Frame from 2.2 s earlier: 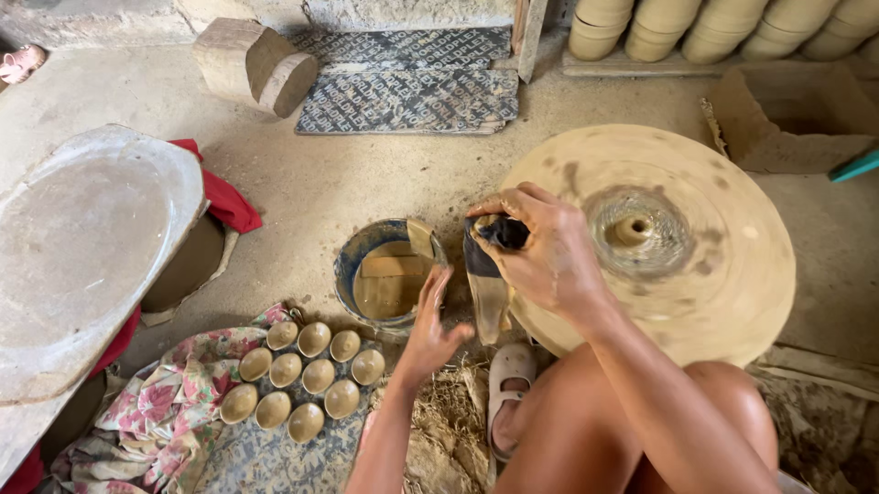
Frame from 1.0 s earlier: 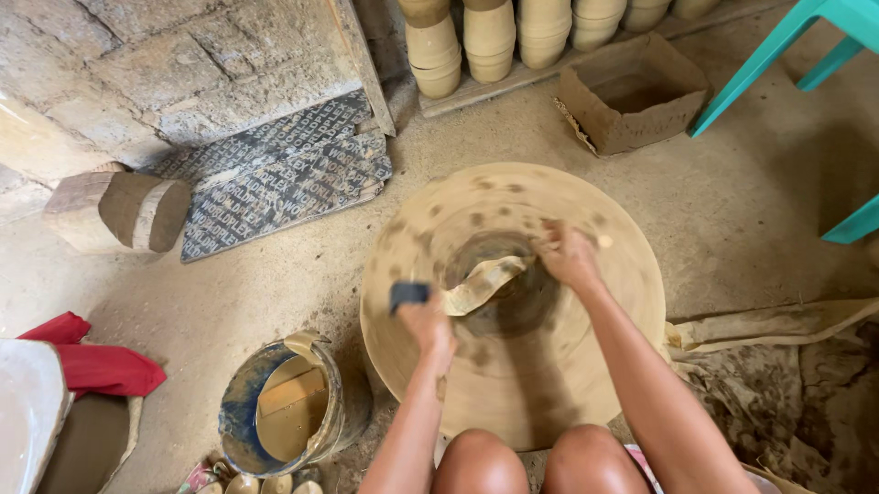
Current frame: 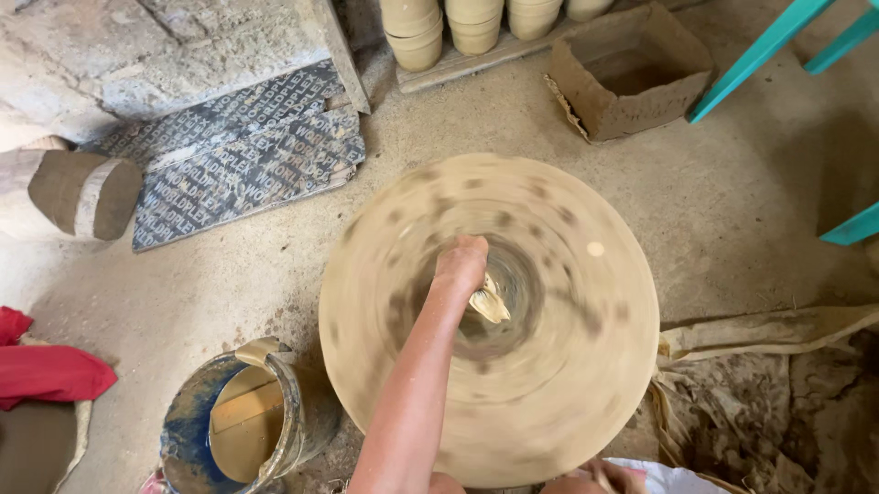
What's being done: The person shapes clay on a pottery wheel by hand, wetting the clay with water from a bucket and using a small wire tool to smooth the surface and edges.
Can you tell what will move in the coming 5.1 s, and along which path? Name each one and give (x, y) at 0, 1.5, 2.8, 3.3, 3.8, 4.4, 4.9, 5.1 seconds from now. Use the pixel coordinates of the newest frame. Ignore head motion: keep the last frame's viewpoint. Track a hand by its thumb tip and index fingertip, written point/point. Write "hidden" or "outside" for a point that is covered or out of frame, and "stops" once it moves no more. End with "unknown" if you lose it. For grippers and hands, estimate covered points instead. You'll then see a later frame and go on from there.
muddy blue cloth strip: (488, 298) (484, 289) (494, 279) stops
left hand: (475, 271)/(478, 252) (472, 284)/(450, 242) (480, 279)/(447, 258) (479, 279)/(451, 263) (479, 270)/(456, 263) (479, 276)/(446, 264) stops
right hand: (660, 386)/(659, 378) (646, 346)/(652, 348) (623, 394)/(615, 344) (587, 392)/(610, 349) (579, 391)/(597, 347) (579, 393)/(593, 352) stops

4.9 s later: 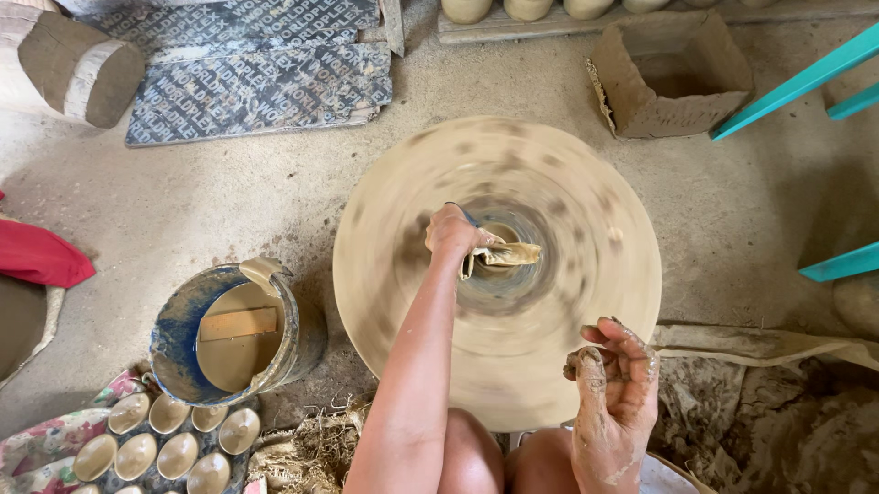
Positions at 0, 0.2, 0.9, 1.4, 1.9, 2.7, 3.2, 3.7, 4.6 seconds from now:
round pottery wheel: (496, 266) (496, 266) (496, 266) (496, 266) (496, 266) (502, 247) (499, 250) (504, 250) (508, 262)
muddy blue cloth strip: (500, 252) (498, 252) (500, 252) (499, 252) (497, 249) (231, 305) (242, 386) stops
left hand: (492, 243)/(463, 230) (490, 244)/(463, 228) (491, 241)/(462, 229) (491, 242)/(461, 234) (486, 242)/(461, 234) (231, 312)/(205, 295) (282, 454)/(273, 446) (489, 290)/(487, 253) (522, 299)/(490, 243)
right hand: (587, 362)/(607, 328) (585, 362)/(606, 328) (587, 367)/(614, 335) (582, 363)/(607, 330) (576, 363)/(599, 327) (623, 358)/(586, 347) (607, 362)/(579, 341) (603, 363)/(587, 340) (685, 317)/(682, 324)

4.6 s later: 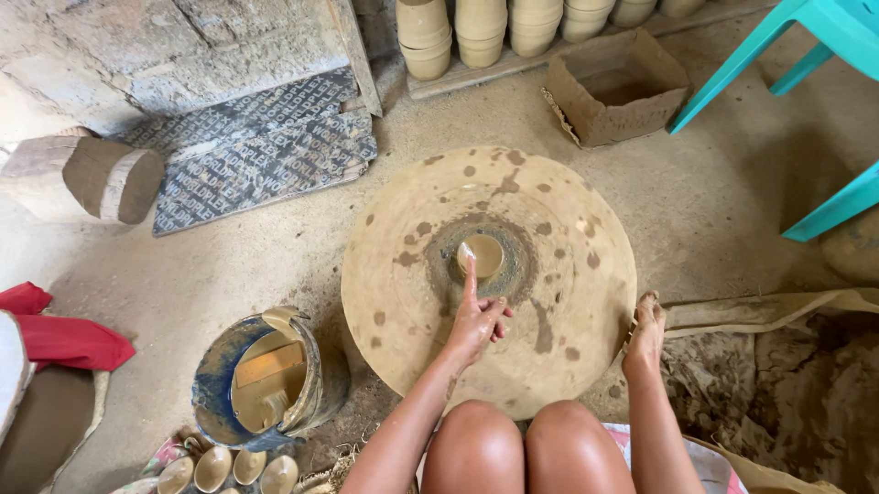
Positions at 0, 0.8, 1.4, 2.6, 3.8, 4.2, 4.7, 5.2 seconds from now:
small wet clay bowl: (481, 257) (481, 257) (481, 257) (481, 257) (481, 257) (473, 240) (383, 257) outside
left hand: (503, 302)/(466, 258) (496, 309)/(467, 275) (557, 322)/(552, 256) (417, 242)/(407, 253) (542, 285)/(543, 284) (466, 238)/(450, 233) (374, 268)/(374, 250) outside
right hand: (652, 292)/(658, 301) (636, 376)/(618, 366) (632, 477)/(637, 480) (522, 215)/(536, 211) (633, 329)/(655, 309) (471, 247)/(488, 242) (382, 274)/(400, 232) (357, 356)/(365, 309)

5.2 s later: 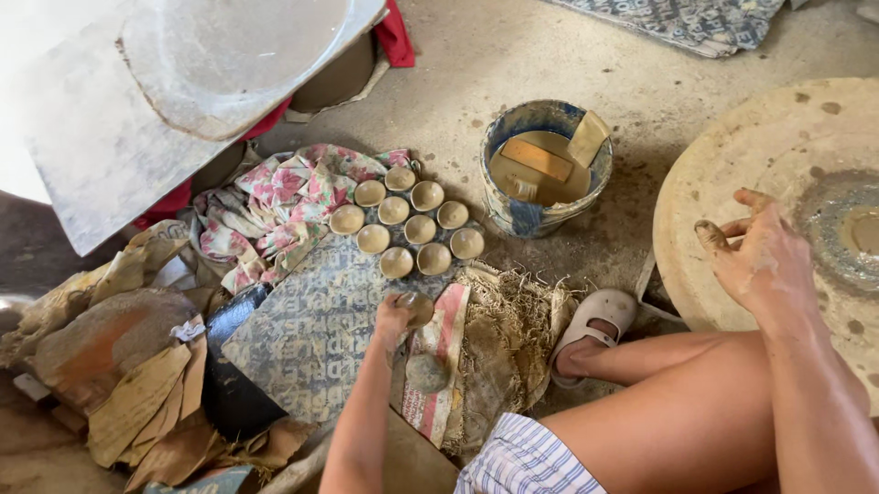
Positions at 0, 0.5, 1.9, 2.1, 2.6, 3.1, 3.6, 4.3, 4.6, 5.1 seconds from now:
left hand: (418, 311)/(410, 293) (416, 299)/(410, 286) (464, 276)/(458, 264) (461, 270)/(454, 258) (582, 281)/(579, 259) outside outside outside outside outside
right hand: (705, 233)/(749, 199) (706, 235)/(745, 205) outside outside outside outside outside outside outside outside

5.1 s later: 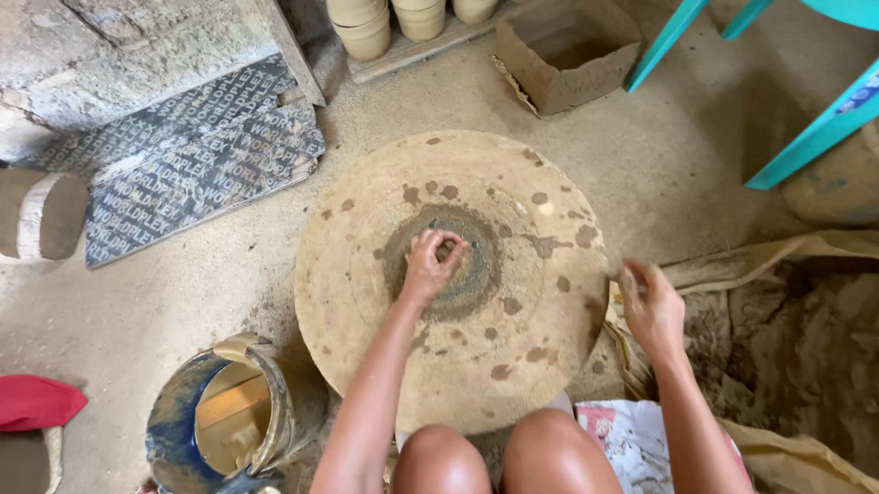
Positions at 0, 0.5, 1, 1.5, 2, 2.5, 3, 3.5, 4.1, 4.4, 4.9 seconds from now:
left hand: (466, 249)/(459, 247) (466, 254)/(439, 211) (462, 241)/(458, 221) (464, 252)/(467, 211) (468, 239)/(446, 194) (444, 187)/(403, 156) (453, 207)/(437, 175) (472, 226)/(451, 187) (435, 242)/(438, 237) (450, 244)/(449, 240) (440, 244)/(440, 247)
right hand: (624, 273)/(632, 263) (595, 237)/(598, 244) (611, 409)/(613, 388) (646, 385)/(654, 364) (627, 239)/(648, 225) (576, 358)/(587, 350) (623, 388)/(626, 374) (624, 391)/(629, 377) (630, 394)/(639, 381) stops

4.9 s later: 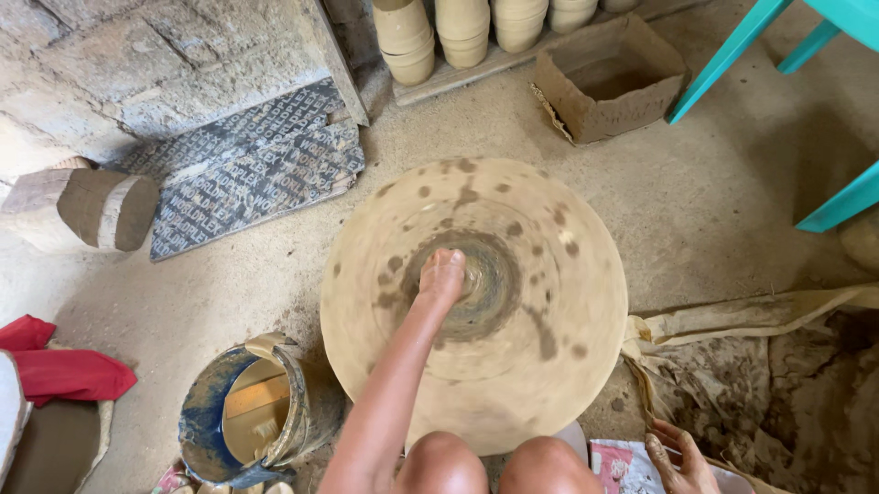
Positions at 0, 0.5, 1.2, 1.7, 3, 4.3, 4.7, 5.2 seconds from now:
muddy blue cloth strip: (257, 464) (257, 464) (257, 464) (257, 464) (257, 464) (257, 464) (278, 423) (299, 385)
lump of clay: (463, 279) (460, 277) (464, 274) (461, 274) (463, 280) (474, 260) stops
left hand: (458, 263)/(458, 266) (457, 265)/(461, 258) (459, 266)/(463, 268) (460, 269)/(461, 266) (461, 264)/(462, 264) (190, 383)/(186, 367) (301, 381)/(303, 374) (301, 370)/(301, 370)
right hand: (647, 435)/(656, 420) (642, 432)/(650, 414) (633, 311)/(641, 296) (617, 322)/(617, 345) (666, 432)/(671, 423) (283, 349)/(297, 325) (260, 355)/(271, 326) (261, 395)/(273, 369)

